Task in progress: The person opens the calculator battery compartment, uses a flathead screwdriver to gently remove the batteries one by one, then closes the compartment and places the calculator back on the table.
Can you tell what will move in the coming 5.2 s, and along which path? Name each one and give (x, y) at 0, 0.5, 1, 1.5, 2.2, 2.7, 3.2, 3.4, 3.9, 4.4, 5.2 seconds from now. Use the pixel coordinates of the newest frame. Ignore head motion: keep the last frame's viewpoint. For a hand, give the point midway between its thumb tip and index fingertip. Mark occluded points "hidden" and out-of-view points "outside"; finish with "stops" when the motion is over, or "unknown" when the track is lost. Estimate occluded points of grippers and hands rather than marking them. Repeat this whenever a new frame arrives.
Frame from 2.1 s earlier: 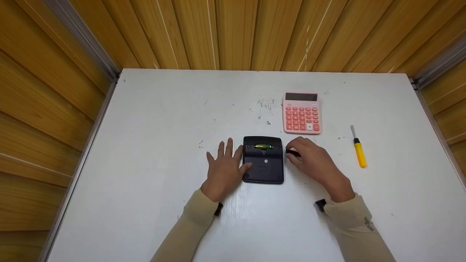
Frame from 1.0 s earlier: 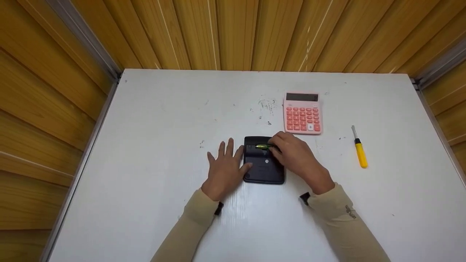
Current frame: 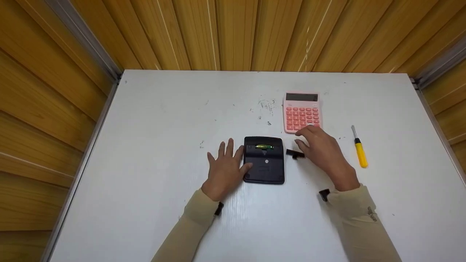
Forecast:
yellow-handled flathead screwdriver: (360, 147) (360, 147) (360, 147) (360, 147) (359, 146) (360, 145) (360, 146) (360, 147) (365, 141) (369, 132) (363, 133)
right hand: (300, 142) (324, 136) (350, 136) (367, 144) (365, 153) (368, 151) (370, 156) (372, 158) (380, 149) (378, 133) (373, 132)

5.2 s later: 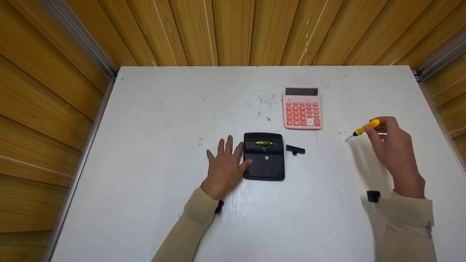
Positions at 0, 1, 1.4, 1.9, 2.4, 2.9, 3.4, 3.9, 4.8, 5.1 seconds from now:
yellow-handled flathead screwdriver: (364, 129) (352, 126) (339, 125) (322, 125) (314, 127) (304, 131) (294, 134) (290, 136) (288, 134) (292, 136)
right hand: (374, 127) (362, 126) (345, 126) (330, 125) (324, 127) (316, 131) (306, 133) (302, 135) (297, 134) (303, 134)

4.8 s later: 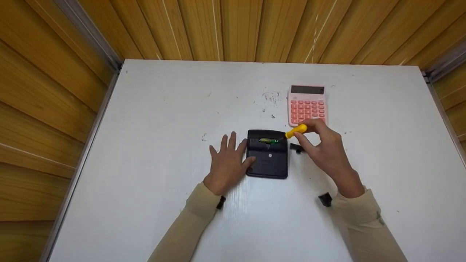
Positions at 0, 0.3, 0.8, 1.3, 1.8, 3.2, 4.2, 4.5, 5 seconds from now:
yellow-handled flathead screwdriver: (293, 132) (297, 134) (301, 137) (299, 135) (288, 131) (303, 135) (286, 128) (291, 129) (300, 133)
right hand: (302, 133) (308, 133) (318, 136) (312, 135) (293, 131) (320, 132) (291, 126) (297, 127) (314, 130)

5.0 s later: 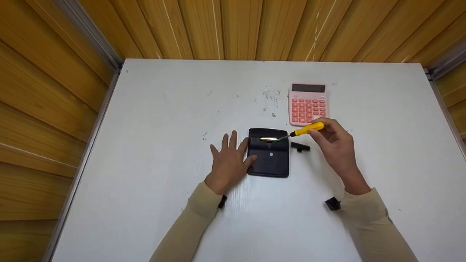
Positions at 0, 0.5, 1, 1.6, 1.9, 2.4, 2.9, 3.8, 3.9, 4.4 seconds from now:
yellow-handled flathead screwdriver: (301, 132) (305, 135) (304, 135) (288, 129) (286, 127) (298, 131) (303, 131) (292, 129) (290, 128) (297, 125)
right hand: (315, 129) (322, 132) (322, 133) (292, 128) (290, 128) (307, 130) (318, 127) (299, 130) (295, 129) (306, 123)

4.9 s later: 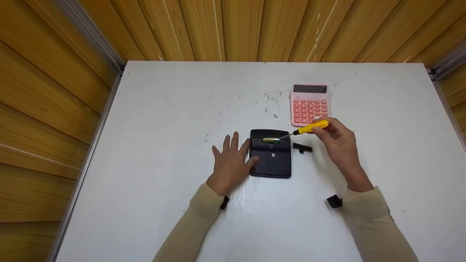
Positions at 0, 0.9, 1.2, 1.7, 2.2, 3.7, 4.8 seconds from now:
yellow-handled flathead screwdriver: (304, 130) (300, 128) (303, 131) (306, 132) (307, 133) (292, 128) (306, 132)
right hand: (318, 127) (309, 126) (316, 127) (321, 127) (322, 127) (298, 129) (321, 127)

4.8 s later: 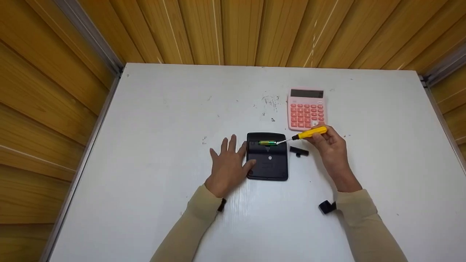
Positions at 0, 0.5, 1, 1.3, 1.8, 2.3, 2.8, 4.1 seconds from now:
yellow-handled flathead screwdriver: (303, 135) (302, 136) (303, 136) (302, 135) (301, 136) (310, 132) (339, 123) (368, 124)
right hand: (318, 131) (317, 132) (319, 130) (317, 131) (313, 134) (323, 132) (352, 123) (382, 126)

